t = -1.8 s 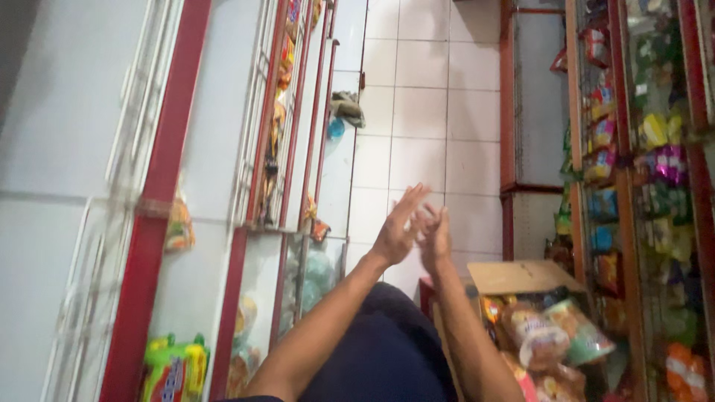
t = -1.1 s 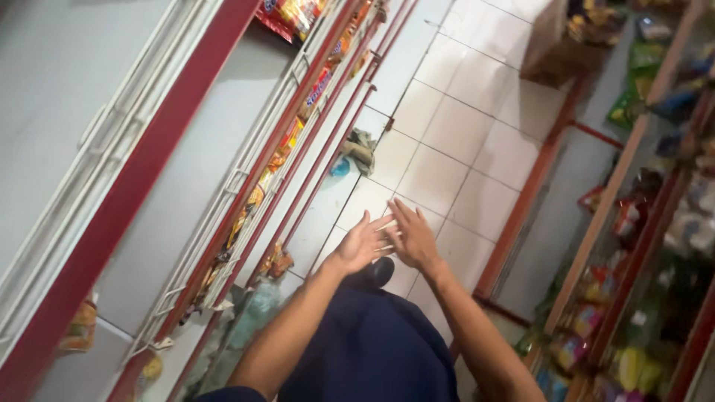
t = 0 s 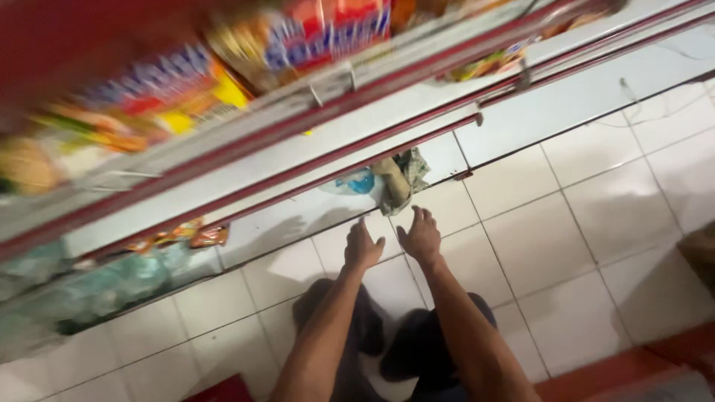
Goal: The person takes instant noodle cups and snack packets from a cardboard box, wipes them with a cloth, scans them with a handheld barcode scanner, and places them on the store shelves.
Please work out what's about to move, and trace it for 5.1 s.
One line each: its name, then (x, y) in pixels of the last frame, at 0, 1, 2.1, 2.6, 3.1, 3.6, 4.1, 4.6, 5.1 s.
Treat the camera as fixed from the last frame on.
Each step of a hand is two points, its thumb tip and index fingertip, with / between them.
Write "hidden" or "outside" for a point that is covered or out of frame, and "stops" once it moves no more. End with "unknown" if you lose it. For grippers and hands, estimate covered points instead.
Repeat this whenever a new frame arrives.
blue spray bottle: (356, 182) (377, 197) outside outside outside hidden hidden outside outside
checked cloth: (409, 179) (412, 221) outside outside outside outside outside outside outside
tan cloth: (391, 176) (399, 183) outside outside outside outside outside outside outside
left hand: (385, 239)/(361, 215) (391, 201)/(381, 192) outside outside outside outside outside outside outside
right hand: (398, 228)/(415, 205) (399, 200)/(418, 187) outside outside outside outside outside outside outside

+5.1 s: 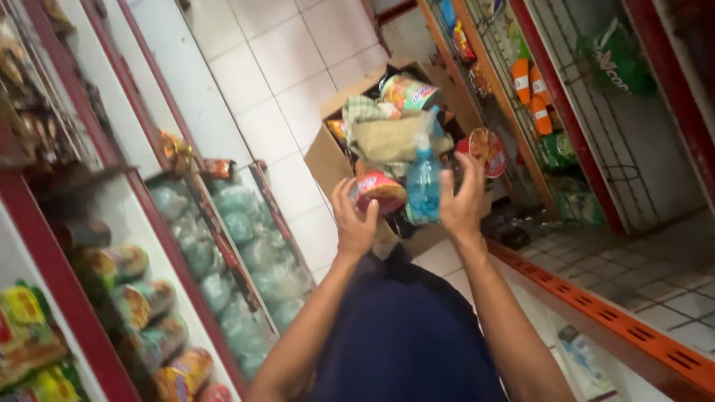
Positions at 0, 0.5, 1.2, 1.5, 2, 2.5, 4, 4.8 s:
cardboard box of noodles and snacks: (397, 151) (405, 152) (397, 131) (385, 105) (366, 65) (360, 47) outside outside
left hand: (374, 202)/(352, 179) (397, 218)/(380, 212) (378, 202)/(372, 192) (366, 178)/(358, 169) (358, 144)/(350, 135) (356, 124)/(340, 110) outside outside
right hand: (445, 173)/(458, 156) (461, 203)/(463, 195) (440, 172)/(444, 167) (420, 147)/(428, 137) (394, 99)/(409, 87) (386, 89)/(403, 71) outside outside

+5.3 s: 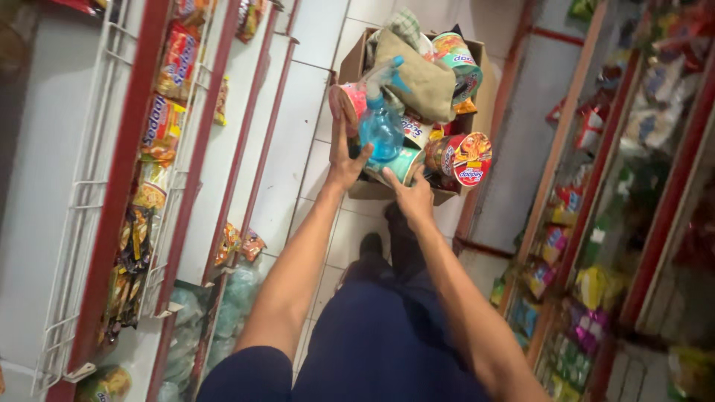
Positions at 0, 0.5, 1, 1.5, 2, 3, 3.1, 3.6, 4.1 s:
checked cloth: (403, 27) (403, 27) (403, 27) (403, 27) (403, 27) outside outside outside outside
cardboard box of noodles and snacks: (413, 114) (388, 68) (380, 64) (363, 48) stops
red Sedaap noodle cup: (461, 161) (461, 161) (425, 72) (396, 62) (396, 46) (387, 4) outside outside outside
left hand: (373, 148)/(338, 111) (343, 86)/(312, 58) (348, 82)/(306, 51) (336, 61)/(295, 33) (390, 71)/(335, 23) (422, 3)/(359, 6) outside outside/(351, 0) outside
right hand: (385, 170)/(409, 164) (370, 147)/(400, 114) (379, 87)/(396, 74) (384, 74)/(408, 24) (400, 52)/(409, 5) outside outside outside outside

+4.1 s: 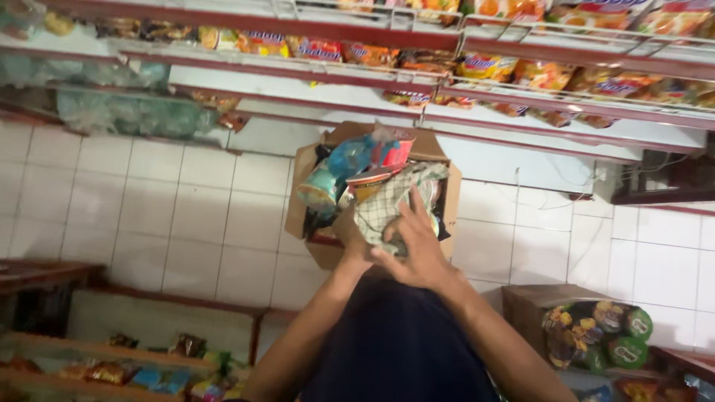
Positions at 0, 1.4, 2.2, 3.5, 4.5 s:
checked cloth: (393, 204) (553, 210) (636, 150) outside outside
red Sedaap noodle cup: (372, 188) (527, 203) (601, 123) outside outside
left hand: (389, 214)/(379, 192) (539, 248)/(512, 181) (633, 173)/(586, 123) outside outside
right hand: (388, 246)/(396, 233) (564, 222)/(578, 193) (660, 157)/(654, 133) outside outside

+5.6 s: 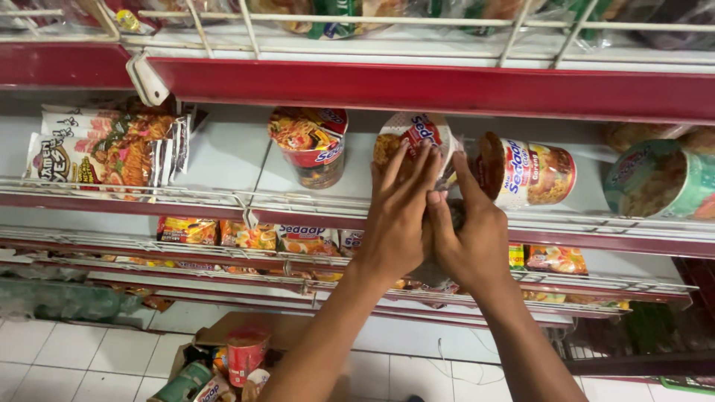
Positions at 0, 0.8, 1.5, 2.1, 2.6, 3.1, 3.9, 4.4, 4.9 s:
checked cloth: (436, 248) (531, 208) (565, 241) (562, 254) (703, 272) (709, 248) (434, 349) outside outside
cardboard box of noodles and snacks: (240, 366) (240, 366) (240, 366) (240, 366) (240, 366) (240, 366) (240, 366) (240, 366) (245, 401)
white Sedaap noodle cup: (414, 151) (439, 145) (473, 147) (473, 147) (473, 147) (473, 147) hidden hidden hidden
white and brown Sedaap noodle cup: (525, 172) (529, 166) (559, 161) (565, 154) (565, 154) (565, 154) hidden hidden hidden
mint green noodle cup: (661, 182) (661, 182) (661, 182) (661, 182) (641, 184) (624, 165) hidden hidden hidden
left hand: (440, 194)/(436, 148) (495, 216)/(508, 180) (489, 194)/(486, 166) (491, 199)/(483, 163) (670, 252)/(655, 199) outside (428, 354)/(418, 332) outside outside
right hand: (435, 192)/(458, 152) (503, 194)/(568, 150) (588, 185)/(606, 179) (547, 215)/(575, 178) outside (689, 225)/outside (426, 350)/(430, 326) outside/(324, 382) outside/(315, 369)

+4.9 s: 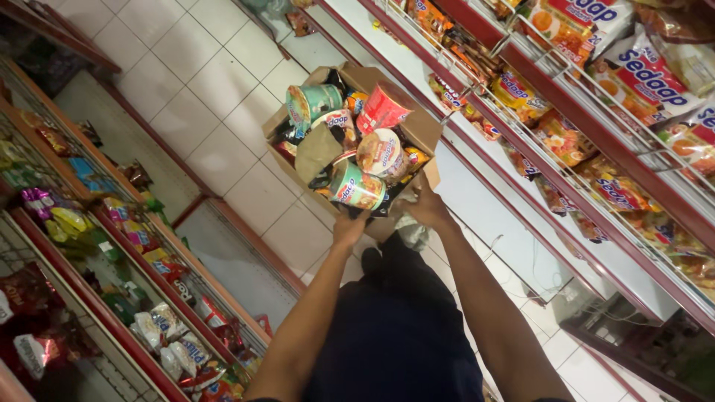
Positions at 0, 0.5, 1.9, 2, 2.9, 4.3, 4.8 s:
checked cloth: (411, 227) (391, 213) (411, 191) (409, 190) (348, 145) (319, 140) (310, 126)
cardboard box of noodles and snacks: (353, 147) (341, 125) (319, 123) stops
green Sedaap noodle cup: (359, 188) (359, 188) (359, 188) (359, 188) (315, 174) (316, 166) (330, 150)
left hand: (369, 209)/(352, 203) (355, 198)/(337, 189) (384, 210)/(362, 192) (377, 207)/(353, 193) (309, 176)/(275, 163) (317, 187)/(297, 132) (308, 133)/(330, 135)
right hand: (398, 202)/(424, 167) (378, 184)/(409, 154) (403, 177)/(403, 165) (404, 174)/(405, 164) (357, 141)/(363, 135) (323, 172)/(317, 147) (312, 163)/(300, 129)

